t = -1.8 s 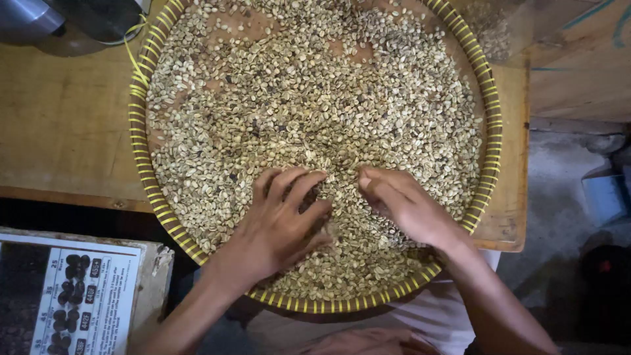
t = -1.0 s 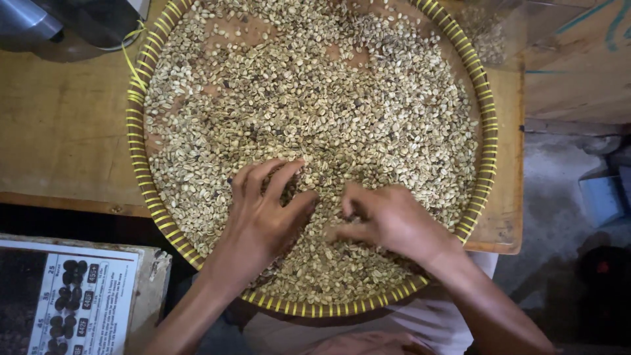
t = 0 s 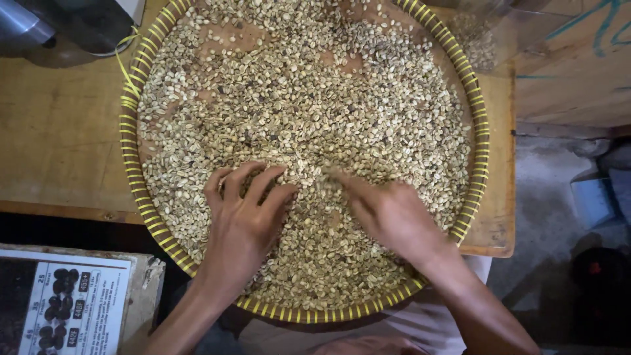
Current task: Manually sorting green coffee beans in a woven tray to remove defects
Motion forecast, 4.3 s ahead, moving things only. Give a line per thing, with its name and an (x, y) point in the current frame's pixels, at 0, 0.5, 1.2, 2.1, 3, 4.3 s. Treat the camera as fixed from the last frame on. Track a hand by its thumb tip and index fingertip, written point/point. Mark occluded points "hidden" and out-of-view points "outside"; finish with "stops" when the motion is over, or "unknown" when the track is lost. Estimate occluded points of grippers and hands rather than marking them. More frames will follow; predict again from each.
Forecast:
left hand: (286, 208)/(295, 185) (280, 198)/(278, 175) (289, 212)/(289, 182) (290, 205)/(291, 185) (296, 208)/(291, 193) (305, 222)/(297, 203)
right hand: (350, 194)/(332, 167) (375, 191)/(352, 165) (344, 210)/(335, 220) (344, 211)/(330, 216) (338, 210)/(322, 209) (327, 201)/(326, 197)

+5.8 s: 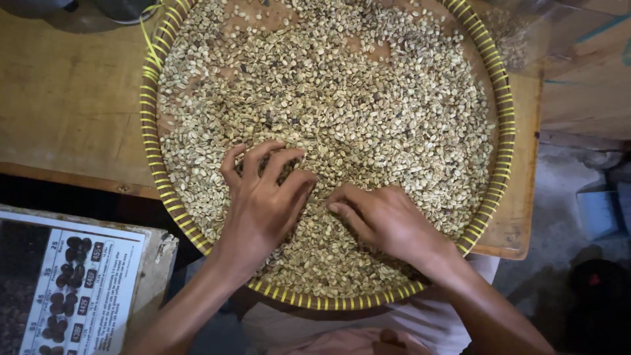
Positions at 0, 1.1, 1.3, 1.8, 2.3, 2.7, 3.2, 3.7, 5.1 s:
green coffee beans: (323, 197) (334, 192) (335, 191) (325, 190) (319, 195) (315, 201) (316, 197) (310, 206) (318, 201)
left hand: (318, 190)/(311, 179) (314, 200)/(323, 177) (313, 201)/(322, 178) (302, 185)/(308, 165) (288, 177)/(290, 157) (284, 179)/(290, 154) (290, 177)/(290, 159) (287, 177)/(287, 158) (298, 179)/(297, 155)
right hand: (335, 211)/(329, 203) (358, 199)/(343, 187) (368, 193)/(350, 189) (342, 206)/(332, 187) (335, 226)/(336, 225) (339, 213)/(321, 205) (354, 202)/(338, 206) (302, 245)/(297, 226) (346, 223)/(324, 216)

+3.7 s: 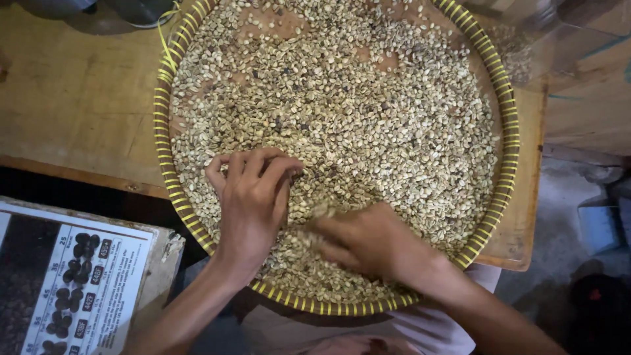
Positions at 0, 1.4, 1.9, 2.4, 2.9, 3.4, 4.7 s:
green coffee beans: (319, 209) (327, 205) (363, 203) (330, 207) (351, 198) (338, 197) (330, 199)
left hand: (297, 180)/(299, 161) (309, 183)/(309, 159) (337, 226)/(357, 219) (300, 180)/(315, 168) (320, 201)/(332, 175) (315, 198)/(327, 169) (317, 204)/(318, 192)
right hand: (310, 247)/(305, 229) (355, 228)/(333, 220) (381, 195)/(366, 183) (346, 236)/(341, 197) (433, 149)/(437, 144) (342, 215)/(356, 204) (342, 206)/(336, 196)

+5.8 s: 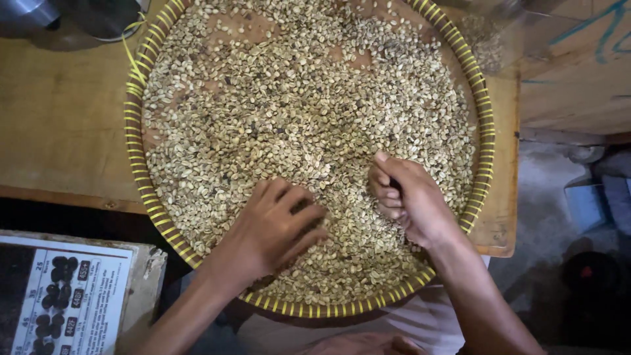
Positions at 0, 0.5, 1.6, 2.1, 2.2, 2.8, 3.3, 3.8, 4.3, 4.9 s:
green coffee beans: (343, 203) (328, 206) (339, 202) (323, 208) (326, 203) (320, 198) (330, 199) (325, 192) (323, 194) (324, 200)
left hand: (324, 234)/(321, 216) (303, 211)/(310, 205) (307, 205)/(313, 198) (302, 210)/(308, 182) (302, 205)/(308, 179) (292, 203)/(304, 179) (323, 224)/(311, 190) (298, 196)/(298, 173) (297, 204)/(295, 178) (311, 215)/(311, 193)
right hand: (380, 152)/(385, 181) (351, 229)/(341, 216) (433, 142)/(442, 174) (350, 230)/(330, 223) (373, 212)/(347, 222) (344, 201)/(320, 194) (348, 208)/(338, 188) (357, 184)/(347, 172) (354, 190)/(345, 186) (342, 206)/(333, 200)

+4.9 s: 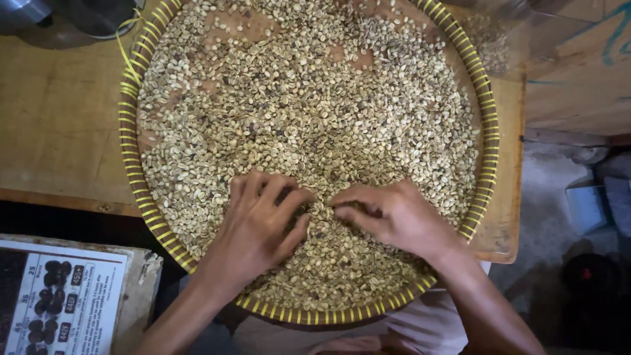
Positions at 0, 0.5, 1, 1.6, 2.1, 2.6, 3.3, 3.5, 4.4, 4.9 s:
left hand: (309, 222)/(308, 199) (311, 228)/(307, 218) (299, 217)/(301, 195) (308, 219)/(302, 195) (311, 239)/(312, 226) (305, 228)/(307, 205) (299, 220)/(301, 200) (304, 228)/(311, 204) (294, 217)/(298, 196) (302, 217)/(300, 197)
right hand: (340, 214)/(331, 207) (350, 197)/(341, 188) (352, 201)/(336, 187) (339, 232)/(335, 209) (342, 214)/(325, 202) (348, 207)/(333, 199) (347, 198)/(335, 192) (352, 199)/(348, 201) (321, 224)/(316, 211) (372, 191)/(370, 209)

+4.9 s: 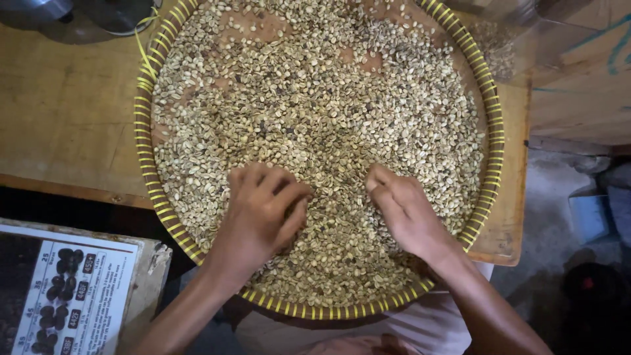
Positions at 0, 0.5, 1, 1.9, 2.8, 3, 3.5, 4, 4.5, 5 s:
green coffee beans: (335, 199) (320, 200) (325, 218) (308, 207) (315, 200) (323, 197) (310, 201) stops
left hand: (309, 212)/(307, 192) (280, 187)/(294, 168) (327, 245)/(322, 193) (286, 191)/(292, 178) (294, 193)/(294, 181) (302, 204)/(301, 183) (295, 196)/(293, 177) stops
right hand: (379, 188)/(376, 206) (344, 207)/(348, 207) (324, 239)/(326, 211) (334, 222)/(310, 206) (355, 203)/(333, 199) (362, 195)/(346, 181) (327, 207)/(316, 194) (326, 206)/(325, 200) (328, 211)/(323, 195) (334, 209)/(331, 203)

